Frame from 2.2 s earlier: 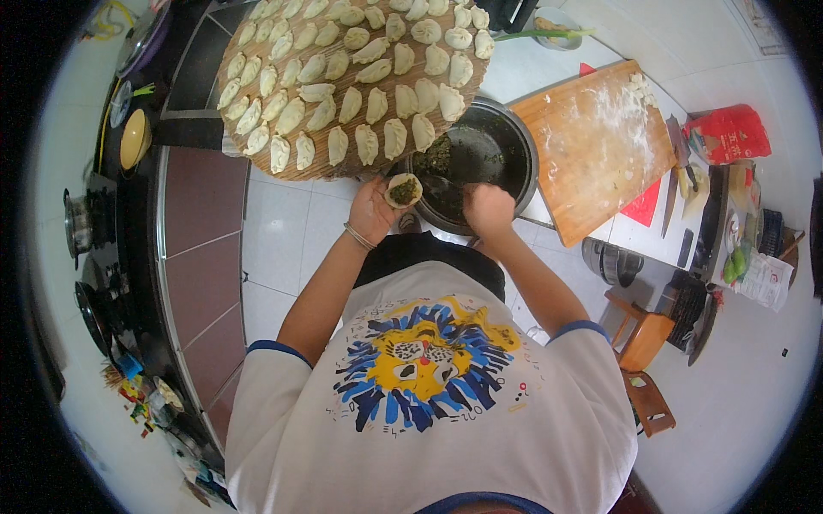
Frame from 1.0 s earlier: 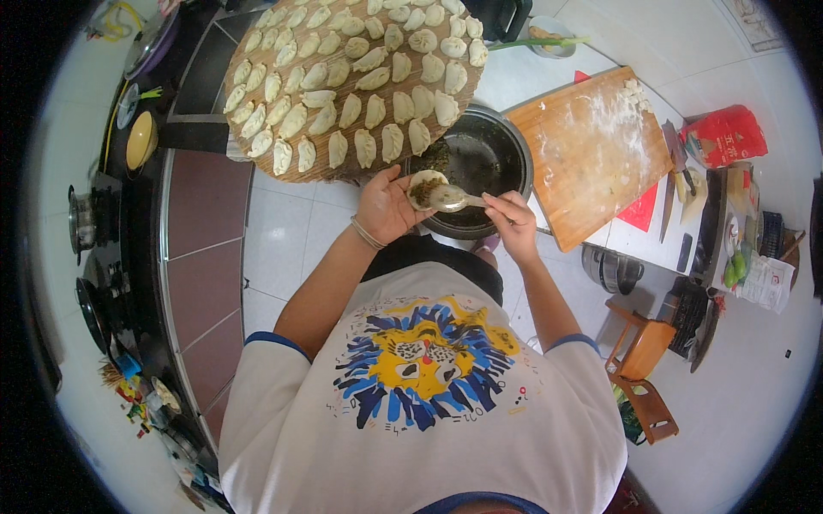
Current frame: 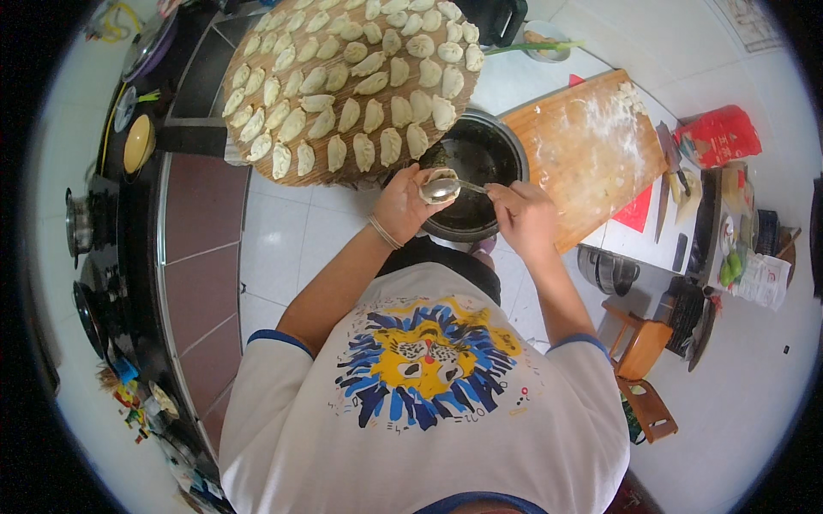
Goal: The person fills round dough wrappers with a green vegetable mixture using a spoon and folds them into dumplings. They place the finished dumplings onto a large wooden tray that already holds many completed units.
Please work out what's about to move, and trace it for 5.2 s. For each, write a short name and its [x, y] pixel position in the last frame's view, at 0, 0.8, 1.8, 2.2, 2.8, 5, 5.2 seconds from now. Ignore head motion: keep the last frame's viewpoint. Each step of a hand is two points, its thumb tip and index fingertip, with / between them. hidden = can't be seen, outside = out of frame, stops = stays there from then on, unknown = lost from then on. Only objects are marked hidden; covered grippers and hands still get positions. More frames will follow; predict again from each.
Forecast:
dumpling wrapper with green filling: [438, 186] [435, 174] [457, 191] [454, 201] [458, 190] stops
left hand: [411, 166]/[442, 168] [404, 158]/[432, 149] [457, 196]/[471, 187] [456, 190]/[470, 188] [451, 175]/[466, 173] [481, 204]/[484, 171] [478, 197]/[483, 170]
right hand: [501, 197]/[496, 193] [466, 201]/[466, 193] [476, 207]/[477, 199] [470, 199]/[473, 192] [474, 189]/[475, 184] [475, 203]/[477, 195] [477, 198]/[478, 191]

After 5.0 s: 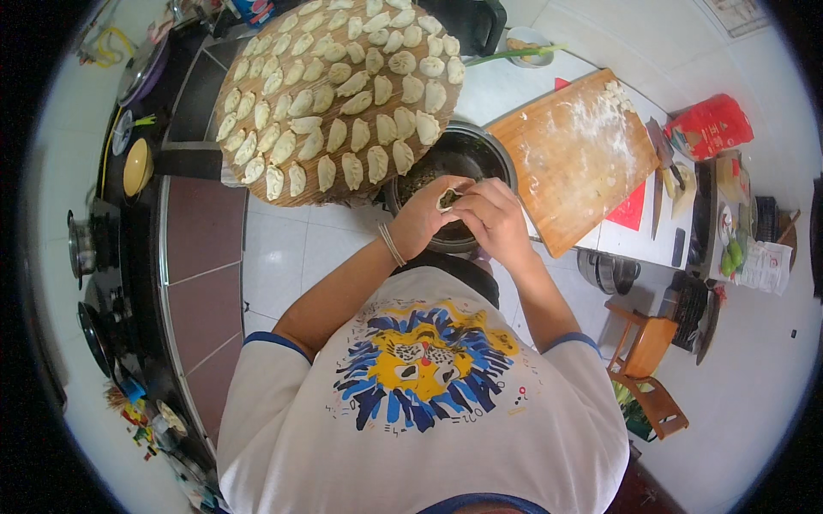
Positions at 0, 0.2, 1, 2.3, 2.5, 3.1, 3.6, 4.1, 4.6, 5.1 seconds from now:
left hand: [467, 214]/[469, 182] [464, 207]/[468, 181] [429, 174]/[466, 174] [430, 178]/[470, 180] [430, 179]/[472, 179] [432, 182]/[469, 180] [438, 183]/[470, 178] [447, 182]/[474, 180] stops
right hand: [461, 214]/[462, 206] [462, 209]/[463, 202] [466, 204]/[469, 200] [467, 208]/[470, 208] [475, 197]/[476, 200] [463, 205]/[468, 202] [467, 206]/[468, 201] [471, 202]/[471, 194] [474, 203]/[471, 193] [469, 201]/[470, 186]

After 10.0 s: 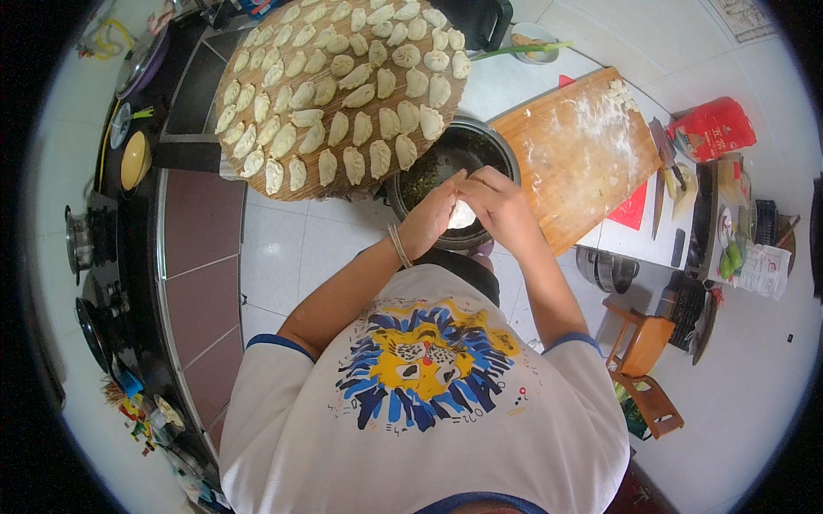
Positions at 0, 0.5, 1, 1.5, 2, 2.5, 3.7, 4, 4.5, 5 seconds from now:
dumpling wrapper with green filling: [460, 212] [458, 198] [456, 191] [452, 182] [456, 181] [453, 182] [465, 198] [463, 203] [463, 202] [464, 218]
left hand: [448, 181]/[470, 174] [432, 168]/[469, 165] [431, 164]/[469, 160] [409, 155]/[462, 149] [416, 160]/[465, 153] [414, 159]/[465, 153] [438, 164]/[485, 178] [444, 168]/[486, 181] [447, 169]/[485, 187] [453, 175]/[491, 204]
right hand: [468, 198]/[462, 185] [482, 184]/[481, 163] [482, 177]/[483, 162] [471, 214]/[468, 204] [471, 201]/[476, 191] [477, 201]/[474, 190] [497, 196]/[486, 185] [488, 207]/[480, 197] [494, 203]/[490, 186] [486, 206]/[476, 194]

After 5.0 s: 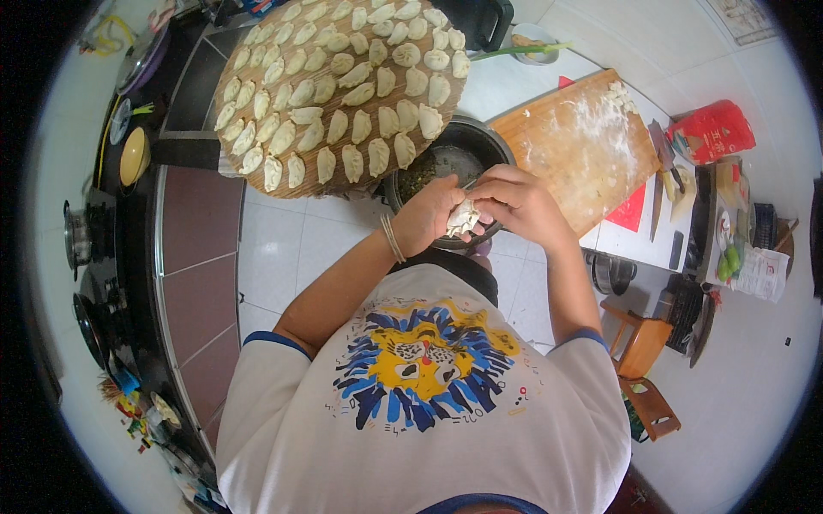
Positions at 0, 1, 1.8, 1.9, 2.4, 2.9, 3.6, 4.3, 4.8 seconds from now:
dumpling wrapper with green filling: [462, 217] [462, 199] [460, 200] [460, 203] [460, 208] [461, 194] [555, 187] [610, 209] [595, 201]
left hand: [451, 174]/[489, 203] [433, 164]/[482, 174] [434, 166]/[483, 170] [434, 167]/[481, 174] [441, 170]/[479, 180] [439, 160]/[478, 167] [520, 150]/[563, 167] [588, 170]/[612, 180] [575, 165]/[603, 184]
right hand: [484, 204]/[474, 192] [482, 205]/[485, 190] [482, 207]/[482, 190] [480, 207]/[480, 190] [476, 211]/[472, 193] [504, 198]/[502, 174] [590, 201]/[596, 188] [624, 209]/[626, 195] [639, 205]/[643, 195]

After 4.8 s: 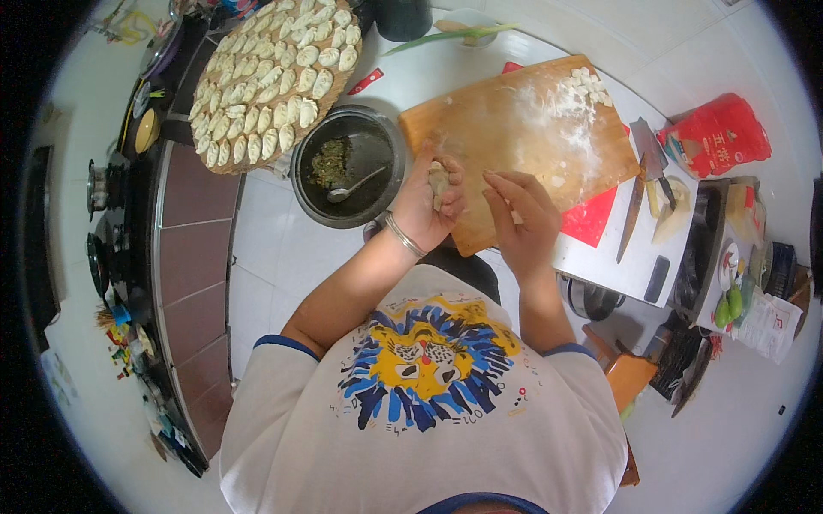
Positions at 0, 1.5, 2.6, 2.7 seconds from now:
dumpling wrapper with green filling: [438, 185] [257, 78] [224, 79] [222, 78]
left hand: [413, 143]/[448, 165] [228, 105]/[234, 99] [213, 102]/[208, 96] [213, 102]/[207, 96]
right hand: [493, 192]/[493, 177] [258, 86]/[267, 73] [228, 71]/[229, 70] [226, 69]/[228, 67]

